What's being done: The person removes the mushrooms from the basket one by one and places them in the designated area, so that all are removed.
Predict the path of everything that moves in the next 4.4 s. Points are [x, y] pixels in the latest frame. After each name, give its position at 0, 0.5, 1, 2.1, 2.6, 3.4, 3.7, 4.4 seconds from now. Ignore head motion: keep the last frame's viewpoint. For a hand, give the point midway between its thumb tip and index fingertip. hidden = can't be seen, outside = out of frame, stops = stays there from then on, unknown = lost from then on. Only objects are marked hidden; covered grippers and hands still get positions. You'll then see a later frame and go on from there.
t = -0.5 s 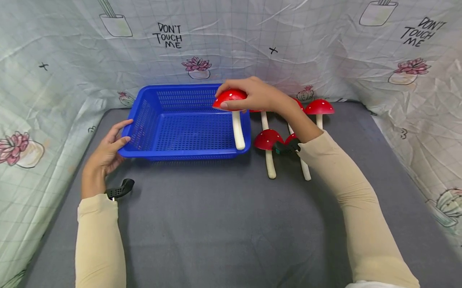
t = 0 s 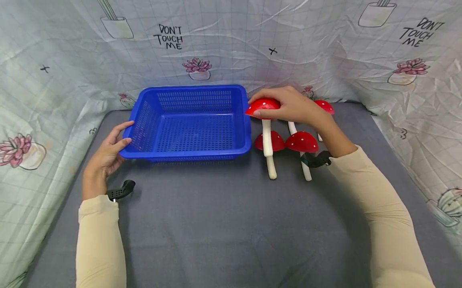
red-capped toy mushroom: [264, 108] [295, 108] [319, 113] [332, 126] [335, 134] [336, 138] stops
right hand: [252, 108] [284, 108] [307, 113] [320, 125] [324, 134] [326, 138] [324, 139] [322, 138]

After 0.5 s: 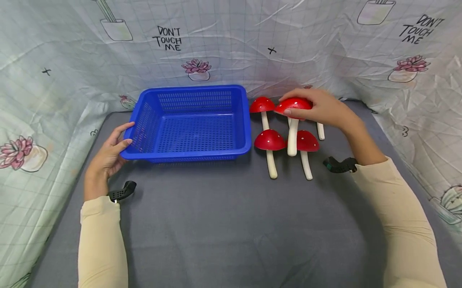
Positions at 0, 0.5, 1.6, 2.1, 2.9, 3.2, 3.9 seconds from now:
red-capped toy mushroom: [294, 108] [318, 112] [331, 125] [334, 133] [336, 137] stops
right hand: [283, 108] [307, 112] [320, 124] [324, 133] [326, 137] [324, 138] [322, 137]

